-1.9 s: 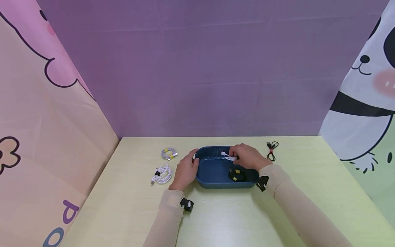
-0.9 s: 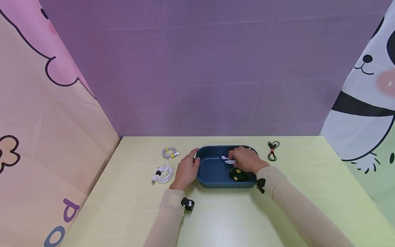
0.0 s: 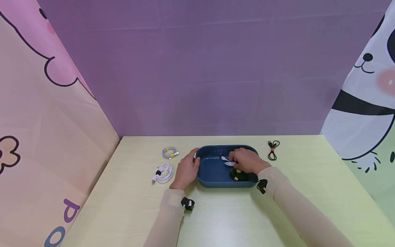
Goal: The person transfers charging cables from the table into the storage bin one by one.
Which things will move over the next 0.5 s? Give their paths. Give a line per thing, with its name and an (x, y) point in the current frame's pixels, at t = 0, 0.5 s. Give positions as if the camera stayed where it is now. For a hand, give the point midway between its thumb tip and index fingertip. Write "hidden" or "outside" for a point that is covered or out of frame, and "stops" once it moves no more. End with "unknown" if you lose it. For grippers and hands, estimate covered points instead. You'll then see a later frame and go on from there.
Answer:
right hand: (226, 162) (229, 154)

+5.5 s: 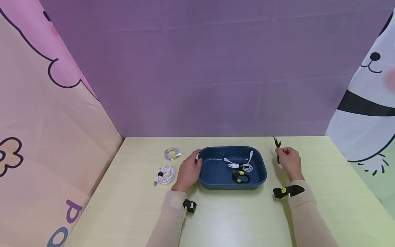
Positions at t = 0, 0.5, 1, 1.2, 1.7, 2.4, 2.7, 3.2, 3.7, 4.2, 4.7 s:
black cable with red tie: (278, 150) (278, 146) (278, 143) (278, 142) (276, 140) (276, 140) (275, 139) (272, 139) (272, 138) (271, 139) (266, 139)
right hand: (270, 150) (269, 146) (270, 143) (270, 142) (269, 141) (268, 140) (267, 140) (265, 140) (265, 139) (263, 139) (258, 140)

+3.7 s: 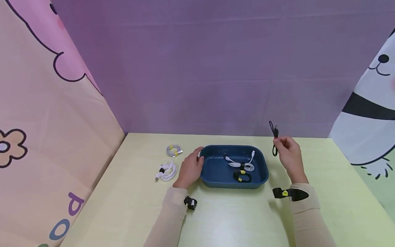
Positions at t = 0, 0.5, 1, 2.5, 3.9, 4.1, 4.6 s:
black cable with red tie: (275, 139) (274, 139) (269, 139) (258, 141) (246, 145) (244, 146) (239, 148)
right hand: (268, 139) (266, 139) (261, 140) (251, 143) (239, 149) (238, 150) (234, 152)

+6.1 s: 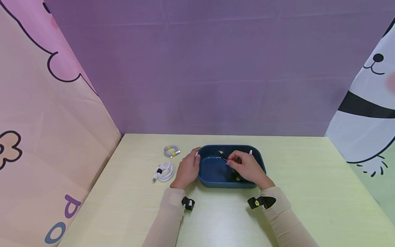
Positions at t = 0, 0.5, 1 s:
black cable with red tie: (226, 159) (223, 162) (221, 167)
right hand: (222, 162) (219, 165) (216, 169)

